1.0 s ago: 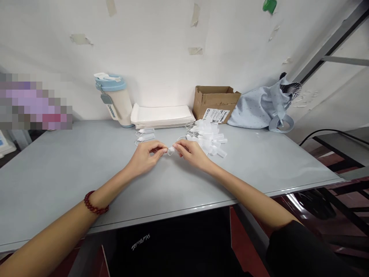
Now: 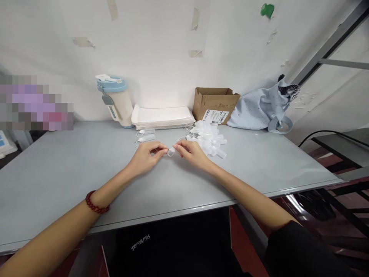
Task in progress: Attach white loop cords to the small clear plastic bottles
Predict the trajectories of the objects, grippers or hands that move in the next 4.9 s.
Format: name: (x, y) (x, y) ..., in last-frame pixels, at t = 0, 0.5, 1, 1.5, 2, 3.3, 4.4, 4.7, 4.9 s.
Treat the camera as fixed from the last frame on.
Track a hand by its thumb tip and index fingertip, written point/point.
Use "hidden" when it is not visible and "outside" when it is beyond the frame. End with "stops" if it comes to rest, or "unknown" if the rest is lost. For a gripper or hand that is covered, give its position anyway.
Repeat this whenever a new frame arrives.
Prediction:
small clear bottle with white cap: (173, 150) (173, 152) (160, 143) (149, 141) hidden hidden hidden hidden hidden
small clear bottle with white cap: hidden hidden hidden hidden (191, 142) (176, 141) (173, 144) stops
left hand: (169, 150)/(169, 153) (168, 152)/(170, 156) (153, 145)/(149, 150) (143, 145)/(137, 151) unknown
right hand: (173, 145)/(176, 153) (172, 148)/(173, 155) (183, 139)/(183, 138) (187, 142)/(188, 139) (188, 142)/(185, 140) (180, 144)/(174, 140) (178, 145)/(171, 143) stops

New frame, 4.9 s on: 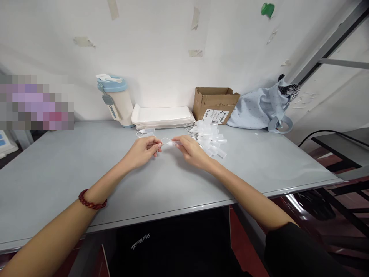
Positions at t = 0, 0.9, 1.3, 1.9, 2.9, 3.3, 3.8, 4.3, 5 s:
left hand: (163, 144)/(162, 148) (163, 145)/(162, 148) (163, 145)/(162, 149) (165, 147)/(163, 150) (167, 149)/(165, 152) (167, 146)/(165, 151) (168, 145)/(165, 151) (168, 151)/(165, 156) (156, 145)/(152, 151)

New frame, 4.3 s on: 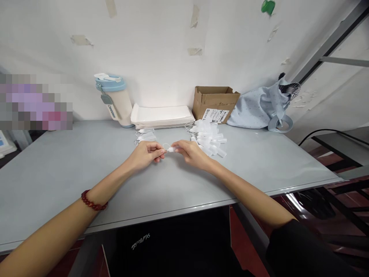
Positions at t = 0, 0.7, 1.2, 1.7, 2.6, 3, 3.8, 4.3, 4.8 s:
small clear bottle with white cap: (174, 149) (166, 143) (151, 144) (151, 143) stops
small clear bottle with white cap: hidden hidden (198, 158) (197, 159) (185, 155) (182, 157) stops
left hand: (168, 150)/(165, 156) (156, 145)/(152, 151) (142, 148)/(135, 153) (142, 145)/(132, 153) (168, 151)/(169, 152) (170, 151)/(169, 157) stops
right hand: (178, 149)/(170, 148) (179, 145)/(175, 140) (196, 147)/(198, 151) (195, 158)/(202, 158) (184, 159)/(188, 159) (180, 161)/(186, 162) (178, 162)/(183, 163) stops

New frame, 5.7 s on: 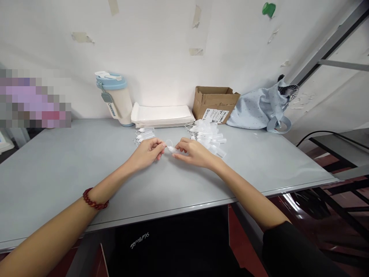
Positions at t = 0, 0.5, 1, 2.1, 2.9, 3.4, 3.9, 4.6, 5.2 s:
small clear bottle with white cap: (175, 152) (176, 141) (176, 141) (175, 141) (176, 142) (176, 139) (176, 140) (176, 141) (166, 141)
left hand: (167, 144)/(163, 152) (165, 141)/(163, 149) (166, 143)/(164, 150) (165, 142)/(164, 150) (166, 142)/(165, 149) (163, 138)/(166, 145) (165, 140)/(167, 145) (163, 139)/(165, 146) (158, 142)/(153, 150)
right hand: (174, 156)/(177, 154) (178, 144)/(177, 144) (179, 141)/(176, 140) (178, 142)/(174, 140) (179, 141)/(174, 142) (178, 139)/(174, 140) (179, 140)/(174, 141) (178, 141)/(173, 142) (179, 149)/(179, 143)

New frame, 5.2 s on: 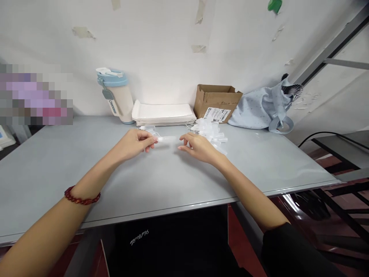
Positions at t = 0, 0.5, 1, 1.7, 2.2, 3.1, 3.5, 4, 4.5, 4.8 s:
small clear bottle with white cap: (167, 139) (156, 143) (154, 143) (159, 145) (164, 146) hidden hidden hidden hidden hidden
small clear bottle with white cap: hidden (199, 153) (199, 154) (197, 156) (191, 157) (184, 151) stops
left hand: (159, 140)/(154, 148) (149, 144)/(145, 150) (146, 144)/(138, 152) (150, 144)/(141, 152) (172, 152)/(172, 145) (173, 148)/(173, 152) stops
right hand: (180, 147)/(180, 142) (190, 144)/(191, 142) (192, 153)/(200, 151) (193, 158)/(200, 156) (185, 160)/(193, 159) (181, 155)/(184, 156) stops

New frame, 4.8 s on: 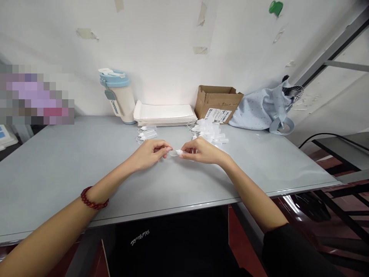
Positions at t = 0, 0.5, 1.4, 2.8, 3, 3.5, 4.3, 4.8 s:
small clear bottle with white cap: (183, 153) (183, 153) (183, 154) (181, 149) (180, 150) (179, 152) (180, 146) (178, 140)
left hand: (173, 149)/(173, 154) (173, 149)/(173, 154) (173, 152)/(173, 156) (173, 150)/(172, 154) (173, 151)/(172, 156) (173, 153)/(172, 158) (171, 150)/(170, 151) (167, 142)/(167, 147)
right hand: (180, 157)/(183, 158) (180, 157)/(182, 158) (180, 156)/(183, 158) (178, 151)/(179, 151) (178, 153)/(178, 152) (177, 154)/(178, 155) (176, 151)/(177, 146) (180, 144)/(180, 140)

